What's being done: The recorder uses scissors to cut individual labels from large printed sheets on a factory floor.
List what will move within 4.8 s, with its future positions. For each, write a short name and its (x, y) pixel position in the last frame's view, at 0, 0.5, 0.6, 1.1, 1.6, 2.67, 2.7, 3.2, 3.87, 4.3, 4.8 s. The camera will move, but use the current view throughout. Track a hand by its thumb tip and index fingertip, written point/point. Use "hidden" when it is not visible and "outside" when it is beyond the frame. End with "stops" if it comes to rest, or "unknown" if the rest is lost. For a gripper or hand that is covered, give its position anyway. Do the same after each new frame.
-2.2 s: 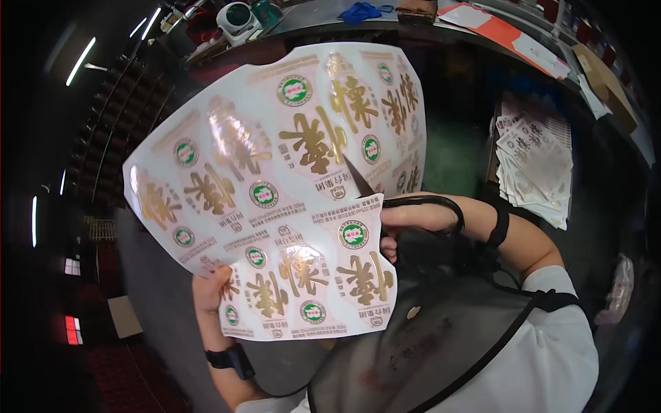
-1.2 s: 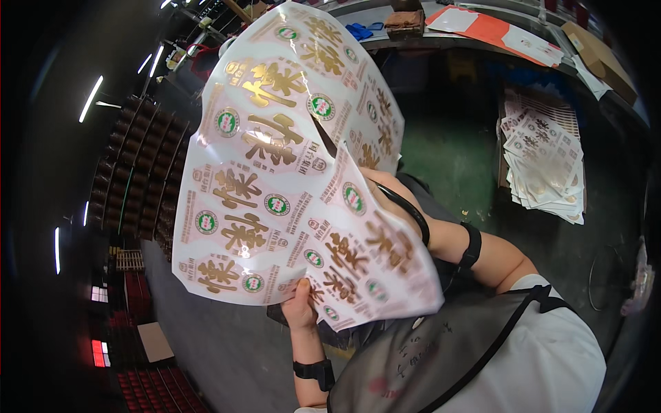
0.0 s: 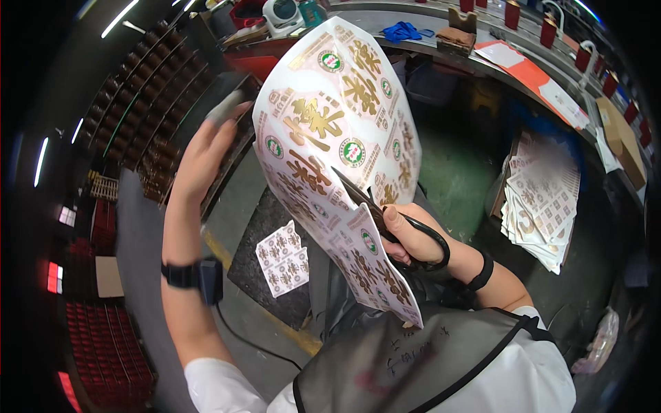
black-handled scissors: (380, 215) (404, 205) (403, 208) (400, 204) (398, 210) (411, 189) (412, 188) (391, 174) (475, 195) (464, 174) (450, 186)
gold-printed label sheet: (336, 165) (354, 172) (356, 175) (352, 174) (350, 193) (349, 194) (349, 193) (344, 178) (488, 149) (488, 145) (402, 174)
left hand: (227, 131)/(238, 108) (303, 117)/(314, 107) (300, 116)/(311, 106) (293, 109)/(304, 101) (313, 122)/(329, 118) (330, 157)/(328, 71) (330, 165)/(329, 71) (322, 166)/(344, 88) (422, 115)/(465, 45) (406, 103)/(443, 50) (389, 128)/(424, 63)
right hand: (386, 206)/(377, 242) (420, 189)/(364, 202) (417, 188)/(361, 204) (409, 183)/(377, 223) (413, 177)/(356, 195) (410, 176)/(411, 216) (410, 176)/(412, 216) (384, 173)/(384, 189) (484, 191)/(425, 208) (452, 189)/(438, 186) (417, 192)/(404, 171)

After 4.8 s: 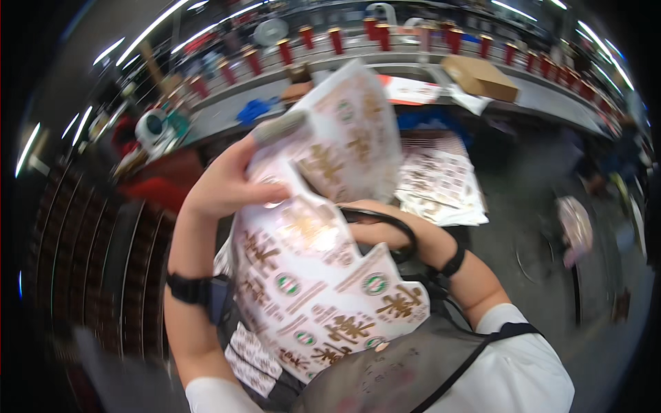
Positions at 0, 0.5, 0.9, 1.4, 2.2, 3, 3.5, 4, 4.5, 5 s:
black-handled scissors: (356, 214) (323, 203) (301, 192) (293, 186) (296, 198) (302, 231) (370, 217) (344, 197) (279, 190) (294, 195)
gold-printed label sheet: (315, 227) (287, 239) (280, 234) (276, 233) (280, 235) (281, 253) (263, 315) (260, 377) outside (267, 373)
gold-printed label sheet section: hidden hidden hidden hidden hidden hidden (294, 225) (274, 223) (256, 217) (281, 224)
left hand: (287, 196)/(291, 129) (260, 197)/(253, 122) (252, 188)/(238, 115) (247, 189)/(233, 116) (264, 214)/(249, 128) (269, 238)/(276, 179) (258, 275)/(265, 227) (202, 342)/(201, 313) (164, 402)/(158, 400) (258, 355)/(260, 357)
right hand: (334, 233)/(314, 225) (299, 239)/(283, 226) (291, 241)/(271, 225) (300, 223)/(278, 207) (282, 199)/(286, 226) (294, 224)/(299, 258) (354, 230)/(350, 225) (330, 212)/(325, 203) (269, 199)/(270, 199) (291, 201)/(291, 195)

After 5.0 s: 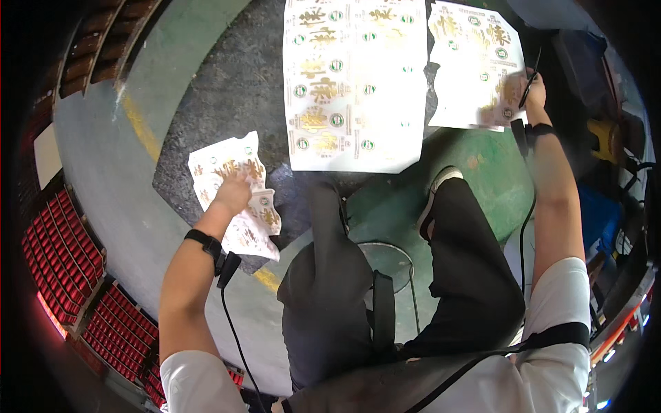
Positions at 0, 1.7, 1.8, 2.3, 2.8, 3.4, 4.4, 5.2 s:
black-handled scissors: (531, 81) (510, 165) (551, 196) outside outside outside outside outside
gold-printed label sheet section: (477, 67) (492, 70) (492, 70) (492, 70) (492, 70) (492, 70) hidden hidden
gold-printed label sheet: (355, 83) (360, 89) (386, 96) (434, 379) outside outside outside outside
left hand: (244, 196)/(244, 196) (286, 160)/(290, 148) (280, 194)/(285, 176) outside/(397, 405) (251, 342)/(189, 310) outside outside outside
right hand: (519, 75)/(526, 71) (497, 145)/(497, 150) (548, 173)/(537, 175) outside outside outside outside outside

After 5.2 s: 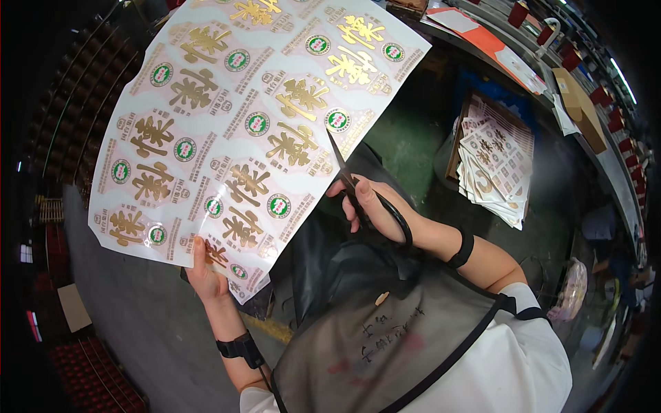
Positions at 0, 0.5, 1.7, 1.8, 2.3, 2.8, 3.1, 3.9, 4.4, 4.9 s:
black-handled scissors: (353, 188) (357, 178) (365, 180) (369, 190) (389, 190) (370, 180) (375, 181) (382, 192) (382, 198) (367, 181)
gold-printed label sheet: (243, 129) (236, 126) (238, 128) (250, 119) (264, 143) (250, 140) (256, 145) (267, 145) (274, 156) (245, 149)
left hand: (199, 240)/(195, 225) (201, 244)/(196, 227) (184, 237)/(194, 222) (189, 237)/(203, 219) (200, 241)/(203, 222) (198, 241)/(206, 224) (198, 240)/(202, 223) (193, 241)/(196, 221) stops
right hand: (359, 178)/(337, 196) (362, 164)/(343, 197) (360, 152)/(353, 206) (367, 175)/(367, 216) (390, 162)/(375, 210) (375, 153)/(368, 196) (378, 156)/(371, 197) (383, 172)/(378, 212) (386, 181)/(373, 217) (367, 177)/(372, 200)

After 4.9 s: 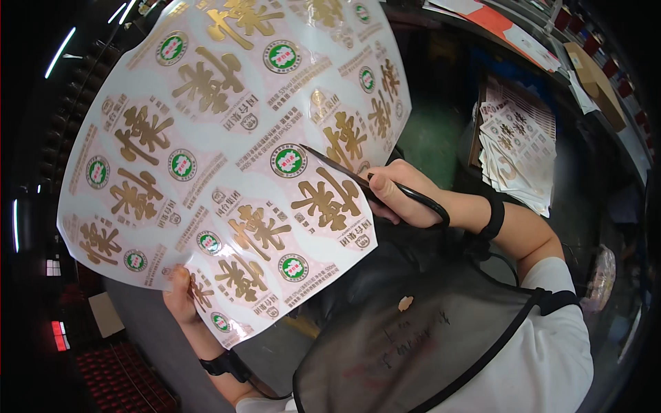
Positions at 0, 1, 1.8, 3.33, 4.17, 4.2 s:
black-handled scissors: (372, 187) (349, 123) (324, 92) (396, 207) (386, 216) (383, 218)
gold-printed label sheet: (232, 160) (205, 114) (195, 114) (260, 190) (241, 202) (241, 200)
right hand: (370, 182)/(382, 210) (362, 93)/(306, 137) (337, 37)/(267, 117) (393, 190)/(406, 233) (385, 230)/(388, 229) (382, 232)/(380, 234)

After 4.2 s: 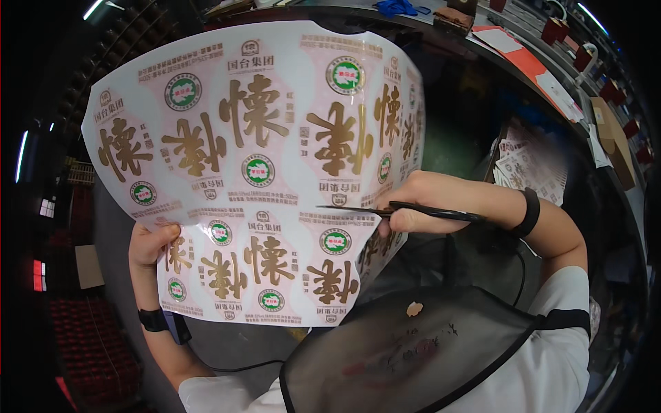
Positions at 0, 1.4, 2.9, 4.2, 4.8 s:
black-handled scissors: (395, 211) (365, 116) (358, 183) (366, 184) (355, 185)
gold-printed label sheet: (258, 173) (256, 92) (274, 117) (255, 134) (275, 142)
left hand: (175, 232)/(180, 207) (111, 159)/(127, 140) (204, 48)/(227, 48) (220, 50)/(245, 48) (270, 65)/(288, 68)
right hand: (393, 221)/(388, 228) (355, 133)/(333, 126) (354, 186)/(360, 205) (370, 162)/(344, 209) (386, 141)/(357, 230)

